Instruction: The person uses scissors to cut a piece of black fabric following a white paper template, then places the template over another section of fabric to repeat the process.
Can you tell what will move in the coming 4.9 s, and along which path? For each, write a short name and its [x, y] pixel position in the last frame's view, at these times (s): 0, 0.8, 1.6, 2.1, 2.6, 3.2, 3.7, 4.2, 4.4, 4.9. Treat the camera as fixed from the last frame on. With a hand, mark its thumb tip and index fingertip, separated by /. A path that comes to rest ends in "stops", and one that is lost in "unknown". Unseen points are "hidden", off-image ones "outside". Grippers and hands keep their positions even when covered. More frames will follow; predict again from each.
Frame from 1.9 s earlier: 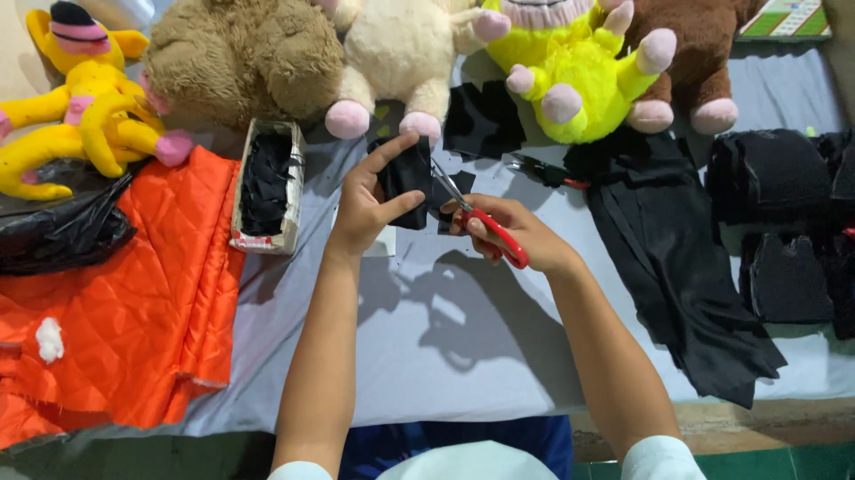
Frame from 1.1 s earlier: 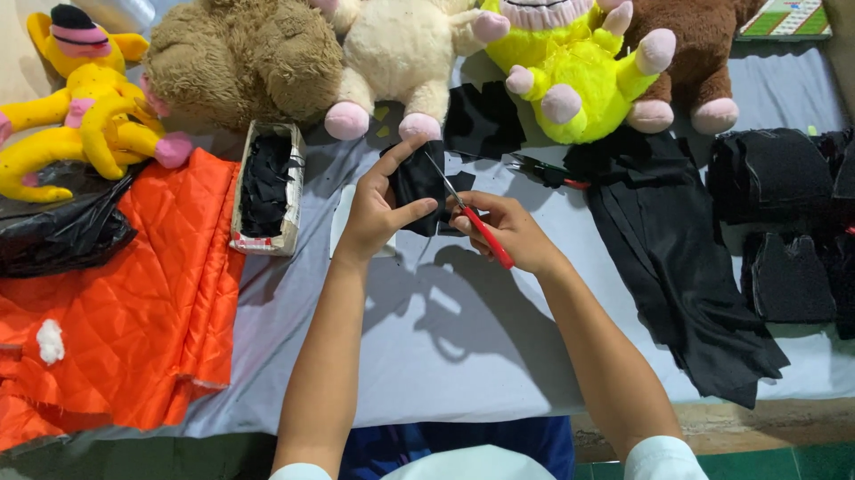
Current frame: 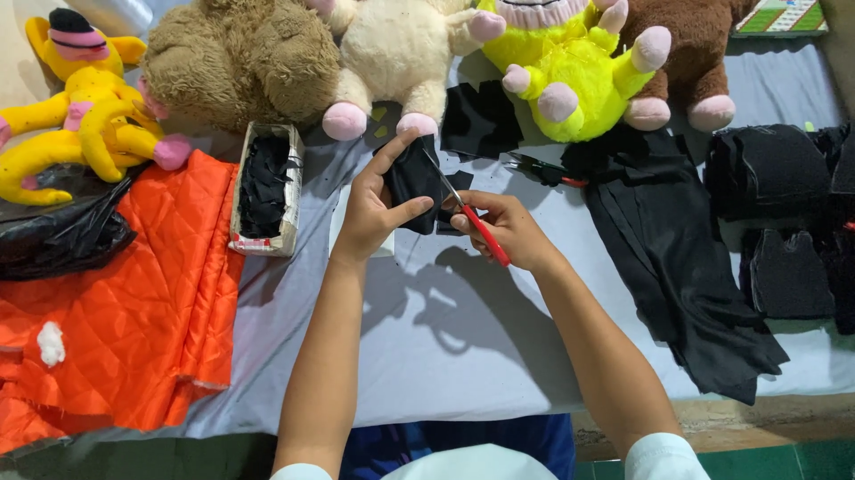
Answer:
red-handled scissors: [468, 213] [468, 211] [473, 209] [474, 208] [473, 206] [508, 182] [513, 173] [511, 170] stops
small black fabric piece: [414, 184] [416, 183] [436, 188] [435, 189] [430, 188] [441, 216] [446, 239] stops
left hand: [436, 206]/[414, 136] [439, 206]/[413, 133] [463, 212]/[435, 130] [462, 213]/[434, 131] [457, 212]/[430, 128] [461, 238]/[445, 145] [459, 202]/[449, 183] [327, 152]/[334, 132] [271, 157]/[275, 121] [444, 208]/[441, 194]
right hand: [457, 222]/[448, 209] [458, 216]/[446, 210] [462, 211]/[448, 201] [462, 210]/[447, 201] [462, 210]/[452, 207] [493, 177]/[484, 175] [500, 166]/[492, 167] stops

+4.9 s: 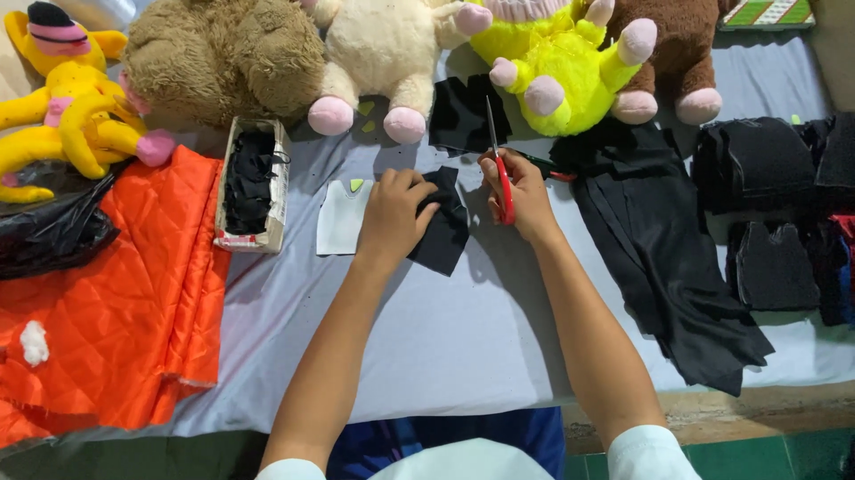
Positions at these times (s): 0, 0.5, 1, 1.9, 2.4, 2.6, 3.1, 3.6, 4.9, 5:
red-handled scissors: [500, 165] [500, 165] [500, 164] [511, 182] [515, 170] [500, 180] [495, 193] [506, 188] [480, 206] [483, 201]
small black fabric piece: [440, 235] [437, 211] [436, 216] [459, 217] [454, 206] [436, 212] [445, 216] [475, 147] [433, 195] [433, 192]
left hand: [437, 205]/[434, 191] [432, 182]/[441, 178] [410, 164]/[440, 168] [438, 191]/[444, 160] [432, 209]/[449, 170] [425, 207]/[446, 173] [418, 174]/[445, 168] [387, 162]/[411, 147] [415, 180]/[415, 161] [415, 173]/[417, 154]
right hand: [488, 160]/[481, 165] [487, 160]/[481, 164] [486, 162]/[482, 165] [473, 181]/[496, 178] [483, 170]/[496, 166] [488, 167]/[474, 164] [472, 200]/[470, 189] [484, 196]/[487, 134] [459, 221]/[450, 180] [460, 215]/[453, 180]

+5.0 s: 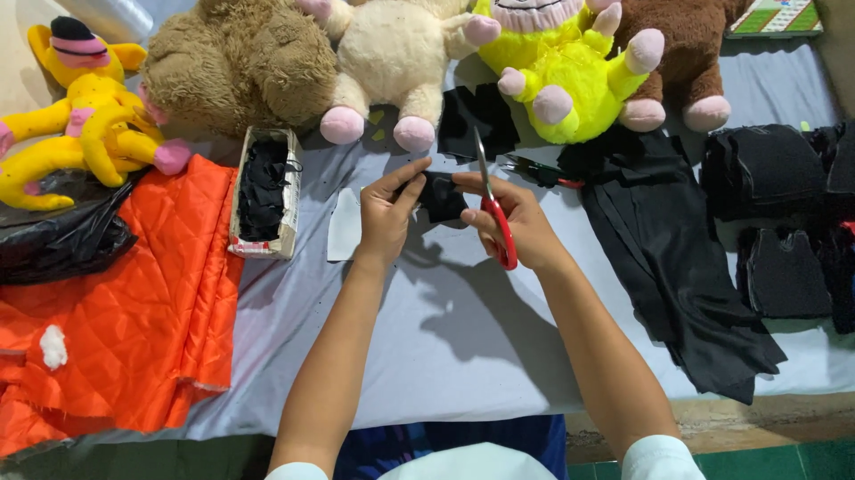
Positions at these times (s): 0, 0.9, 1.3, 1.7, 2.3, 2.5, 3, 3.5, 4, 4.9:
red-handled scissors: [490, 204] [466, 232] [464, 233] [464, 232] [464, 232] [464, 231] [466, 229] [467, 229] [469, 230] [474, 224]
small black fabric piece: [441, 195] [417, 169] [419, 171] [421, 171] [420, 168] [420, 167] [418, 164] [417, 161] [423, 165] [434, 170]
left hand: [423, 176]/[425, 158] [427, 192]/[413, 141] [433, 198]/[418, 139] [436, 198]/[419, 137] [434, 196]/[415, 137] [434, 196]/[415, 136] [434, 195]/[411, 133] [432, 193]/[406, 134] [439, 196]/[412, 132] [452, 202]/[425, 139]
right hand: [467, 217]/[460, 183] [447, 237]/[445, 246] [445, 239]/[443, 248] [443, 239]/[452, 252] [442, 238]/[459, 254] [441, 238]/[458, 253] [442, 235]/[456, 251] [445, 233]/[456, 248] [449, 234]/[459, 254] [451, 223]/[468, 247]

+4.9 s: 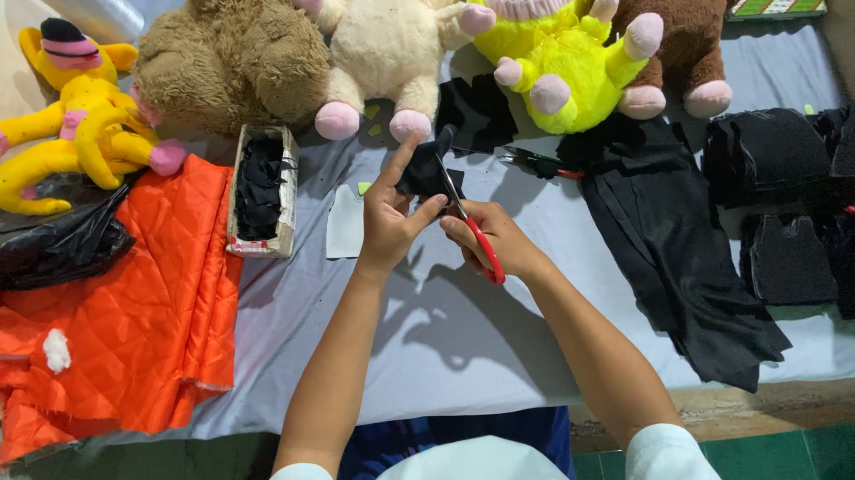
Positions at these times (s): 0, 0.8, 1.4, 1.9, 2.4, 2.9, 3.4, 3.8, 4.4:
red-handled scissors: [469, 221] [482, 207] [501, 191] [481, 209] [494, 197] [489, 197] [494, 193] [498, 197] [476, 228]
small black fabric piece: [426, 167] [407, 157] [455, 184] [452, 226] [455, 219] [445, 220] [450, 211] [436, 196] [428, 212]
left hand: [446, 199]/[417, 136] [424, 190]/[389, 125] [462, 218]/[445, 146] [455, 221]/[457, 186] [456, 224]/[455, 195] [436, 199]/[437, 191] [427, 190]/[434, 188] [428, 195]/[429, 172] [433, 222]/[446, 193]
right hand: [445, 220]/[463, 244] [473, 196]/[449, 212] [472, 199]/[473, 191] [464, 231]/[459, 222] [467, 217]/[462, 193] [464, 212]/[460, 200] [475, 204]/[470, 190] [470, 217]/[475, 196] [472, 245]/[466, 218]

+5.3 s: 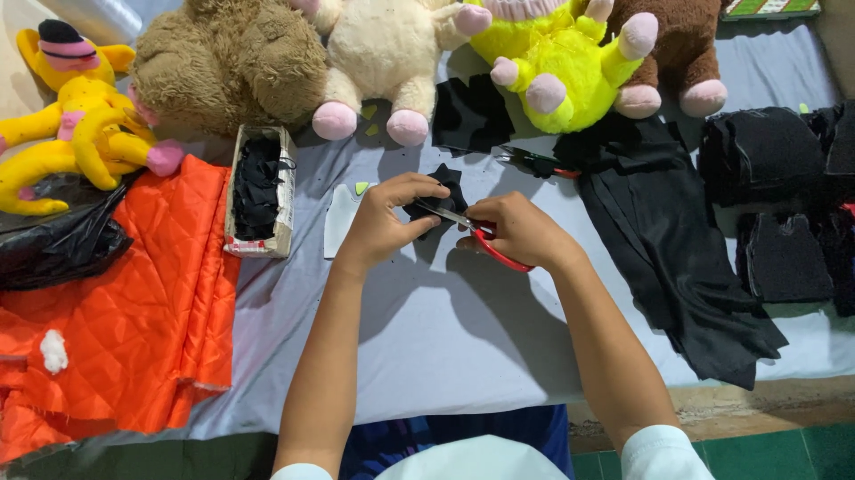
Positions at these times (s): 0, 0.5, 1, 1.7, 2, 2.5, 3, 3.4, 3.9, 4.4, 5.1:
red-handled scissors: [476, 231] [472, 229] [482, 221] [509, 181] [522, 172] [516, 177] [515, 182] [514, 179] [506, 185] [500, 190] [498, 191]
small black fabric piece: [430, 212] [428, 211] [430, 209] [454, 196] [482, 191] [476, 197] [465, 209] [463, 216] [469, 219] [455, 185] [448, 200]
left hand: [439, 223]/[448, 193] [439, 222]/[446, 189] [436, 218]/[444, 180] [426, 193]/[422, 163] [312, 145]/[312, 133] [334, 146]/[303, 126] [455, 210]/[453, 204] [445, 200]/[446, 165] [458, 214]/[462, 208] [463, 209]/[462, 188] [447, 195]/[445, 196]
right hand: [467, 248]/[461, 219] [458, 241]/[464, 238] [466, 234]/[478, 234] [479, 186]/[487, 178] [492, 175]/[498, 168] [487, 184]/[492, 176] [486, 194]/[487, 183] [487, 191]/[487, 178] [473, 191]/[476, 174] [472, 189]/[476, 190] [474, 202]/[474, 199]

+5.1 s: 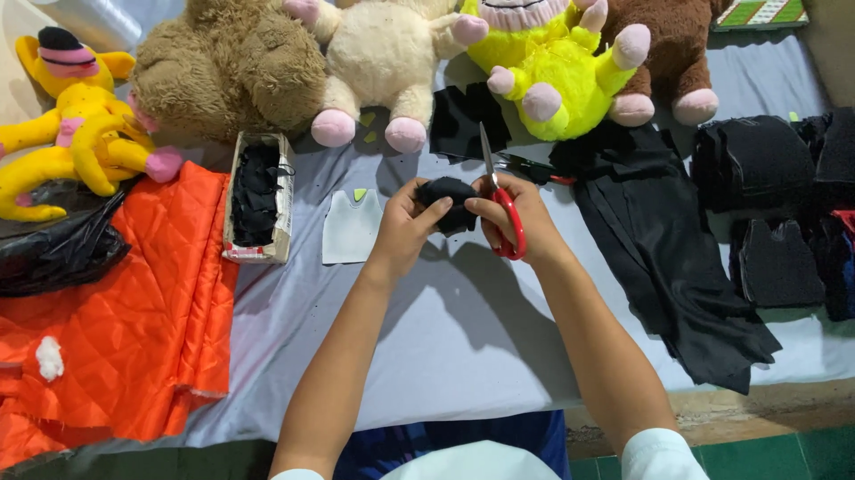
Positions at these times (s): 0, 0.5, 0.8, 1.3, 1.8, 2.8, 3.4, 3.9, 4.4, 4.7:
red-handled scissors: [497, 193] [490, 197] [495, 195] [488, 198] [452, 232] stops
small black fabric piece: [448, 203] [442, 205] [442, 204] [439, 207] [398, 179] [399, 175] stops
left hand: [447, 198]/[444, 198] [422, 178]/[437, 190] [442, 192]/[416, 160] [418, 188]/[427, 173] [408, 182]/[382, 142] [417, 191]/[388, 135] [426, 196]/[391, 137] [426, 194]/[390, 136] [423, 193]/[386, 134] [421, 191]/[382, 133]
right hand: [473, 204]/[474, 202] [464, 204]/[466, 203] [468, 195]/[470, 194] [463, 202]/[464, 201] [437, 231]/[427, 241] [438, 241]/[430, 250] [429, 240]/[429, 244] [434, 237]/[431, 246] [433, 235]/[436, 249] [436, 233]/[437, 250]

